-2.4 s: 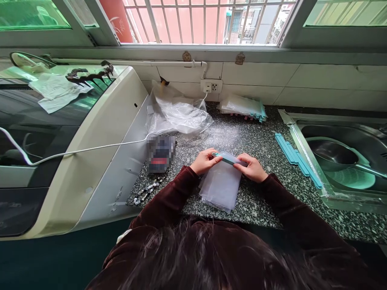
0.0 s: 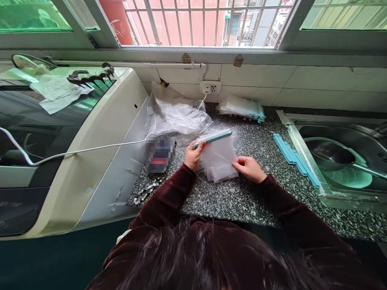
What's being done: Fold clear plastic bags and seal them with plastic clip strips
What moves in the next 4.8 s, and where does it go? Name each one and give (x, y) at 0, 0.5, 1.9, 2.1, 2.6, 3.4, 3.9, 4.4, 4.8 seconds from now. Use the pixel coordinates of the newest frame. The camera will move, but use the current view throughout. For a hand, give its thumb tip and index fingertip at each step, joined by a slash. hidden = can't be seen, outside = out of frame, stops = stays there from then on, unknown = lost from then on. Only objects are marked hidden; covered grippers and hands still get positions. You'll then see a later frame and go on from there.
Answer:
folded clear plastic bag with blue clip strip: (217, 155) (215, 154) (247, 106) (246, 101) (245, 104) stops
clear plastic bag: (182, 117) (182, 117) (182, 117) (182, 117) (182, 117) (186, 119) (204, 113) (236, 135) (233, 167)
left hand: (205, 142)/(203, 141) (201, 139)/(199, 138) (234, 109)/(233, 106) (233, 104)/(226, 99) (232, 106)/(229, 98) (170, 108)/(174, 109) (171, 98)/(174, 99) (195, 145)/(195, 146) (199, 177)/(202, 178)
right hand: (231, 163)/(237, 168) (229, 169)/(235, 175) (261, 114)/(262, 114) (258, 111)/(259, 111) (256, 110)/(257, 109) (203, 122)/(207, 125) (234, 107)/(235, 109) (275, 149)/(274, 149) (270, 166)/(268, 167)

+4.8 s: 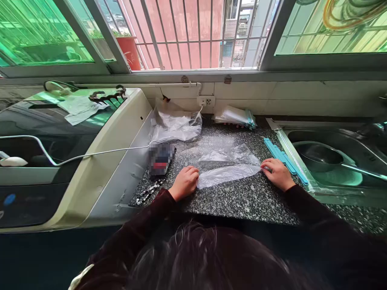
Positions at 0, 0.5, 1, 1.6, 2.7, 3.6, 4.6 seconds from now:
clear plastic bag: (227, 168) (212, 163) (213, 169) (215, 176) (215, 156) stops
left hand: (197, 178)/(199, 179) (205, 198)/(204, 199) (225, 205)/(219, 199) (204, 207)/(205, 204) unknown
right hand: (261, 166)/(260, 168) (239, 148)/(235, 146) (234, 188)/(230, 188) (242, 199)/(238, 200) (228, 142)/(232, 147) (234, 167)/(237, 168) (236, 171)/(237, 173)

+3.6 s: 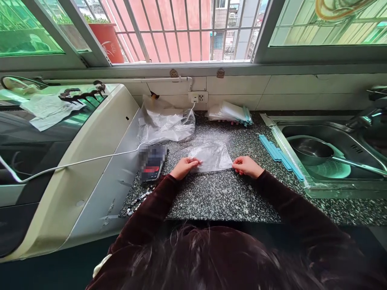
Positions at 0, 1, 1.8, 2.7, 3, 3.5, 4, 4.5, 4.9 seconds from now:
clear plastic bag: (212, 157) (213, 159) (211, 165) (214, 165) (215, 161) (213, 159) stops
left hand: (201, 162)/(201, 165) (211, 170)/(210, 169) (207, 178)/(209, 175) (196, 171)/(199, 169) (198, 161)/(198, 159) (196, 159)/(195, 150) (203, 161)/(201, 149) (216, 173)/(212, 158) (212, 168)/(205, 154)
right hand: (231, 167)/(234, 167) (233, 171)/(234, 173) (230, 173)/(230, 176) (233, 167)/(229, 166) (233, 163)/(233, 166) (229, 166)/(228, 164) (229, 166)/(228, 165) (225, 165)/(222, 160) (223, 166)/(222, 160)

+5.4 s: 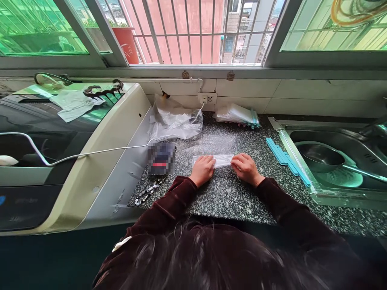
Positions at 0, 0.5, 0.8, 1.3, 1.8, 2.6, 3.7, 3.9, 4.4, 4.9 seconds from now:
clear plastic bag: (218, 161) (224, 179) (225, 191) (219, 183) (219, 181) (216, 172) (213, 174) stops
blue hinged clip strip: hidden hidden hidden hidden hidden (274, 150) (231, 148) (216, 152) (215, 156) (216, 157)
left hand: (214, 167)/(216, 160) (224, 175)/(226, 181) (226, 163)/(225, 167) (222, 160)/(222, 161) (226, 168)/(226, 167) (219, 158)/(219, 159) (216, 157)/(212, 161) (217, 158)/(215, 161) stops
right hand: (231, 164)/(230, 163) (237, 159)/(238, 161) (229, 164)/(231, 165) (225, 163)/(229, 168) (227, 162)/(230, 164) (247, 163)/(247, 163) (241, 157)/(243, 157) (229, 159)/(231, 160) (229, 163)/(229, 162) (228, 164)/(226, 162)

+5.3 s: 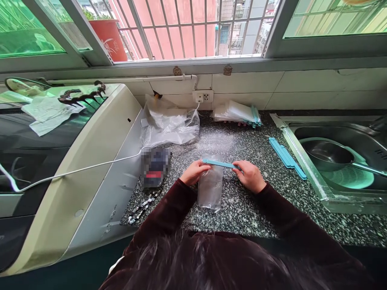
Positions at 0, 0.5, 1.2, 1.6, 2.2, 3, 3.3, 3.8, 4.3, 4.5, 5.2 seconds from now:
blue hinged clip strip: (218, 164) (221, 164) (220, 164) (221, 164) (222, 162) (238, 161) (241, 159) (241, 158) (242, 158) (241, 159) (241, 163)
left hand: (214, 166)/(214, 165) (209, 158)/(210, 165) (208, 156)/(211, 163) (208, 156)/(210, 163) (208, 157)/(209, 162) (204, 157)/(207, 161) (203, 155)/(206, 160) stops
right hand: (234, 168)/(231, 166) (232, 168)/(229, 167) (232, 168)/(229, 167) (233, 168)/(229, 167) (235, 167)/(230, 166) (244, 161)/(240, 160) (246, 159)/(242, 156) (248, 156)/(244, 154) (247, 156)/(243, 154) (243, 159)/(243, 156) (235, 164)/(237, 162)

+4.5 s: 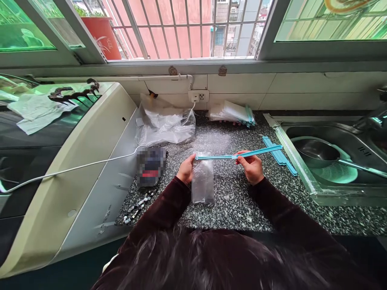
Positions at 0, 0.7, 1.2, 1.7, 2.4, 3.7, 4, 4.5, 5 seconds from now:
clear plastic bag: (203, 179) (202, 179) (207, 179) (210, 186) (209, 185) (210, 185) (211, 186) stops
blue hinged clip strip: (236, 156) (235, 161) (243, 155) (233, 163) (231, 165) (230, 164) (228, 167) (213, 163) (210, 164)
left hand: (197, 153)/(199, 157) (197, 151)/(200, 157) (209, 162)/(208, 162) (214, 166)/(214, 168) (211, 162)/(211, 163) (210, 162)/(208, 164) (212, 163)/(210, 165) stops
right hand: (237, 156)/(237, 154) (230, 162)/(231, 160) (236, 156)/(238, 155) (228, 164)/(229, 163) (226, 167)/(227, 165) (233, 164)/(234, 162) (230, 167)/(229, 163) (226, 169)/(223, 166) (225, 171)/(221, 168)

